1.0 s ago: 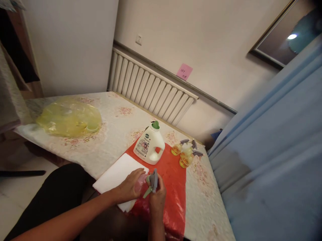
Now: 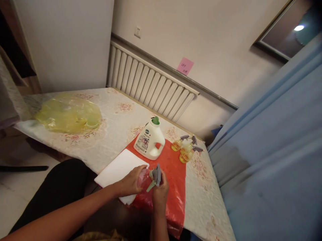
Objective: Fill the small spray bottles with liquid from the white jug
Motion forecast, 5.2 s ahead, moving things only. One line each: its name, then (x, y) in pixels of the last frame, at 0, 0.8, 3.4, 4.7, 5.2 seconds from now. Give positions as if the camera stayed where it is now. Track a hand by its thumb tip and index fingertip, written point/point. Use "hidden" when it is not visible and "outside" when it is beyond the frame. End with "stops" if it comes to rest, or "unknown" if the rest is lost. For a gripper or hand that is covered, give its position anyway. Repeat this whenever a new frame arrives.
pink translucent bottle: (144, 178) (145, 179) (139, 168) (134, 149) (134, 147)
grey trigger spray head with tube: (156, 175) (158, 176) (163, 175) (152, 167) (152, 167)
left hand: (142, 185)/(147, 167) (142, 187)/(147, 169) (138, 173)/(146, 158) (132, 149)/(142, 144) (132, 144)/(139, 143)
right hand: (152, 175)/(155, 168) (152, 174)/(156, 168) (166, 178)/(166, 177) unknown

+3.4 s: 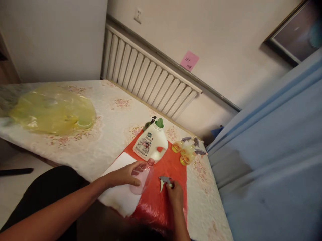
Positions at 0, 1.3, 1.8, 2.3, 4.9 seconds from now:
pink translucent bottle: (140, 177) (134, 156) (134, 152) (135, 153) (136, 157)
grey trigger spray head with tube: (165, 181) (154, 174) stops
left hand: (140, 185)/(147, 164) (132, 156)/(143, 148) (132, 149)/(140, 147) (134, 148)/(142, 146) (135, 159)/(143, 148)

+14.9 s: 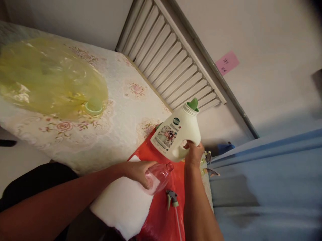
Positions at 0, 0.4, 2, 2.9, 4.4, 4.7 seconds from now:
pink translucent bottle: (157, 178) (158, 161) stops
white jug with green spout: (178, 133) (197, 150) (199, 195) (199, 192) stops
left hand: (148, 191)/(159, 169) (155, 173)/(159, 151) (153, 166)/(156, 151) stops
right hand: (187, 139)/(188, 143) (210, 153)/(212, 158) (211, 184)/(207, 185) (210, 180)/(206, 180) (212, 178)/(209, 180) (213, 178)/(211, 181)

